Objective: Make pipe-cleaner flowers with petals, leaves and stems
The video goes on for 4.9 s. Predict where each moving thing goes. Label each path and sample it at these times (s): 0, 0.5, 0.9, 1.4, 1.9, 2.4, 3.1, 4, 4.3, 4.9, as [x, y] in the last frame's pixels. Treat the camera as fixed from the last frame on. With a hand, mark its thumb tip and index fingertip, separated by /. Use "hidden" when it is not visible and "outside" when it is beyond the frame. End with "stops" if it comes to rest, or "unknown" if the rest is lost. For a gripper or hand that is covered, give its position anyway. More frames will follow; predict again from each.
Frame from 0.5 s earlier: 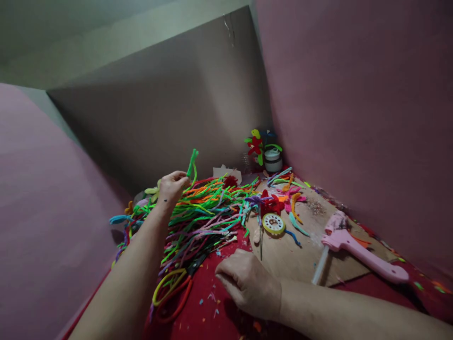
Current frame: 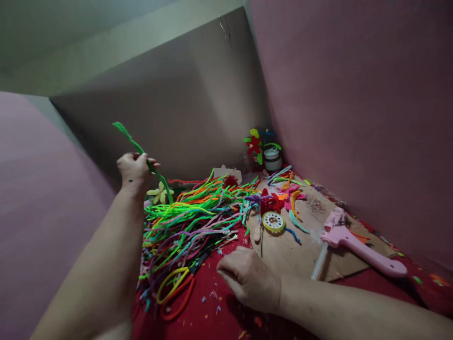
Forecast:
pair of green pipe cleaners: [150, 164] [170, 168] [222, 244] [229, 241] [225, 239] [228, 242] [230, 252] [227, 239] [225, 236] [224, 243]
left hand: [153, 152]/[152, 152] [157, 151]/[157, 153] [224, 213]/[217, 217] [217, 223]/[213, 225] [222, 239]/[223, 234] [223, 238]/[224, 237] [231, 247]/[229, 248] [224, 239]/[222, 241] [223, 239]/[226, 233] [222, 245]/[225, 250]
right hand: [222, 273]/[221, 278] [226, 250]/[221, 256] [222, 242]/[225, 247] [227, 241]/[229, 242] [226, 242]/[225, 243] [226, 249]/[223, 245] [232, 262]/[228, 255] [226, 244]/[229, 245] [228, 240]/[232, 250] [227, 245]/[228, 244]

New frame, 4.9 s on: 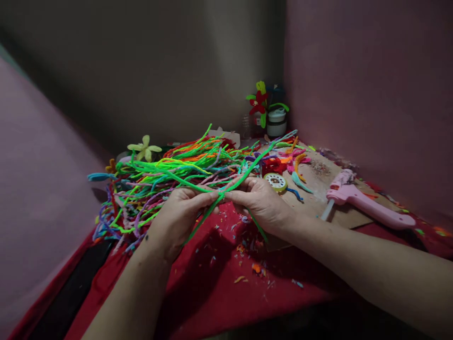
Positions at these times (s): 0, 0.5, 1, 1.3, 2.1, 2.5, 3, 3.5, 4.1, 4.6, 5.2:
pair of green pipe cleaners: [222, 194] [223, 199] [227, 184] [224, 189] [219, 192] [222, 193] [220, 198] [218, 199] [220, 192] [219, 196] [217, 198]
left hand: [220, 195]/[222, 201] [219, 202]/[220, 216] [214, 189]/[217, 197] [218, 192]/[219, 191] [212, 200]/[221, 200] [215, 203]/[224, 199] [220, 203]/[219, 202] [219, 204]/[215, 201] [209, 199]/[208, 194] [218, 201]/[219, 202] [217, 199]/[218, 199]
right hand: [225, 195]/[226, 195] [222, 197]/[228, 198] [228, 188]/[233, 186] [225, 192]/[227, 191] [223, 198]/[240, 199] [225, 200]/[249, 198] [224, 203]/[243, 203] [222, 200]/[226, 204] [224, 199]/[241, 203] [223, 194]/[219, 197] [227, 201]/[213, 210]

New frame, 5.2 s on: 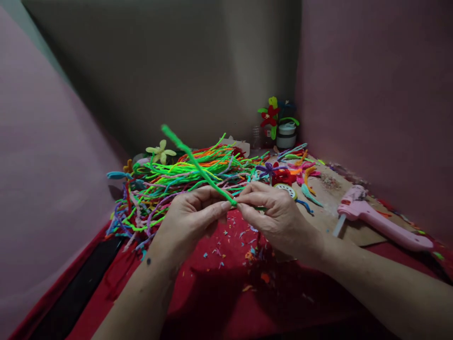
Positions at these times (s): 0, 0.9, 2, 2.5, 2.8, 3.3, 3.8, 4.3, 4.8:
pair of green pipe cleaners: [234, 203] [234, 204] [236, 207] [232, 200] [238, 199] [233, 212] [237, 208] [236, 210] [234, 214]
left hand: [234, 203]/[233, 204] [233, 208]/[231, 216] [230, 214]/[238, 213] [231, 203]/[230, 205] [231, 209]/[240, 203] [231, 211]/[234, 219] [234, 212]/[235, 222] [232, 214]/[235, 223] [233, 209]/[232, 229]
right hand: [242, 206]/[229, 214] [240, 208]/[237, 211] [242, 215]/[241, 215] [240, 206]/[237, 209] [240, 209]/[246, 213] [241, 212]/[239, 219] [239, 210]/[243, 220] [241, 218]/[240, 220] [245, 217]/[241, 222]

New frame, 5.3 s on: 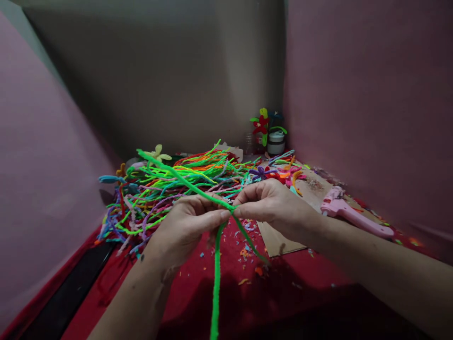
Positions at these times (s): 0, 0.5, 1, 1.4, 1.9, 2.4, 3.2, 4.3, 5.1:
pair of green pipe cleaners: [232, 210] [230, 209] [233, 207] [231, 203] [228, 202] [226, 198] [226, 202] [220, 201] [224, 206]
left hand: [230, 215]/[232, 212] [230, 211]/[226, 215] [237, 208]/[234, 212] [236, 210]/[228, 215] [233, 212]/[225, 217] [231, 206]/[223, 206] [222, 203]/[224, 198] [218, 204]/[210, 212] [223, 207]/[221, 210]
right hand: [237, 214]/[240, 217] [236, 213]/[240, 220] [238, 207]/[232, 215] [234, 203]/[238, 213] [231, 207]/[229, 212] [230, 204]/[230, 204] [231, 207]/[248, 205] [226, 203]/[230, 214] [225, 212]/[229, 213]

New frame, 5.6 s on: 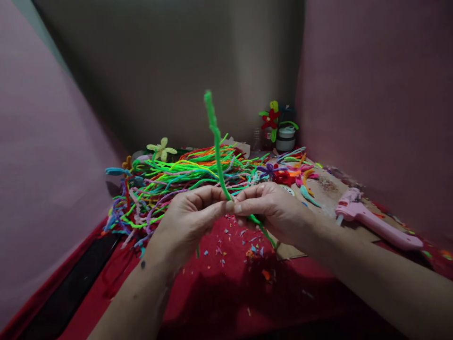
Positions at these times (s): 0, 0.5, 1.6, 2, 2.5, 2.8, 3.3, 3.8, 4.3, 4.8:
pair of green pipe cleaners: [231, 202] [231, 208] [230, 198] [232, 196] [236, 199] [239, 224] [252, 209] [254, 202] [244, 209] [248, 207]
left hand: [233, 205]/[230, 206] [229, 204]/[228, 200] [230, 206]/[228, 207] [226, 204]/[231, 196] [228, 208]/[232, 212] [241, 219]/[235, 229] [245, 205]/[241, 206] [239, 202]/[246, 195] [245, 212]/[237, 226] [243, 207]/[239, 208]
right hand: [234, 211]/[237, 216] [237, 214]/[237, 215] [233, 200]/[239, 210] [236, 197]/[242, 205] [243, 205]/[239, 213] [254, 230]/[245, 240] [260, 212]/[263, 221] [257, 206]/[261, 209] [251, 214]/[253, 222] [257, 210]/[256, 220]

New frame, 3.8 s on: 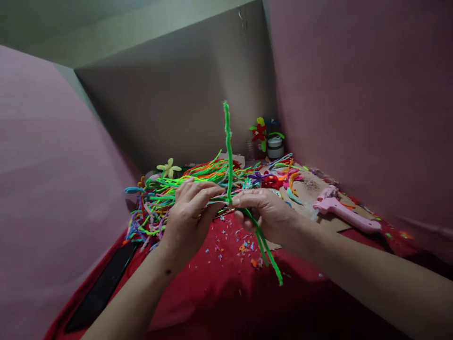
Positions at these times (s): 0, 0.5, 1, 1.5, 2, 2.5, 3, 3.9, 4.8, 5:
pair of green pipe cleaners: [230, 201] [225, 208] [228, 206] [227, 203] [222, 200] [211, 201] [207, 205] [217, 210] [221, 206] [222, 207]
left hand: [220, 203]/[225, 197] [226, 210]/[220, 220] [225, 206]/[223, 208] [229, 207]/[223, 216] [221, 197]/[215, 206] [212, 196]/[205, 205] [209, 199]/[201, 210] [220, 213]/[218, 219] [220, 206]/[222, 206] [220, 207]/[222, 206]
right hand: [231, 204]/[235, 206] [231, 211]/[232, 217] [235, 208]/[235, 215] [233, 210]/[229, 217] [228, 207]/[221, 209] [231, 219]/[242, 229] [229, 233]/[226, 233] [218, 208]/[216, 207] [218, 211]/[219, 217] [222, 212]/[221, 217]

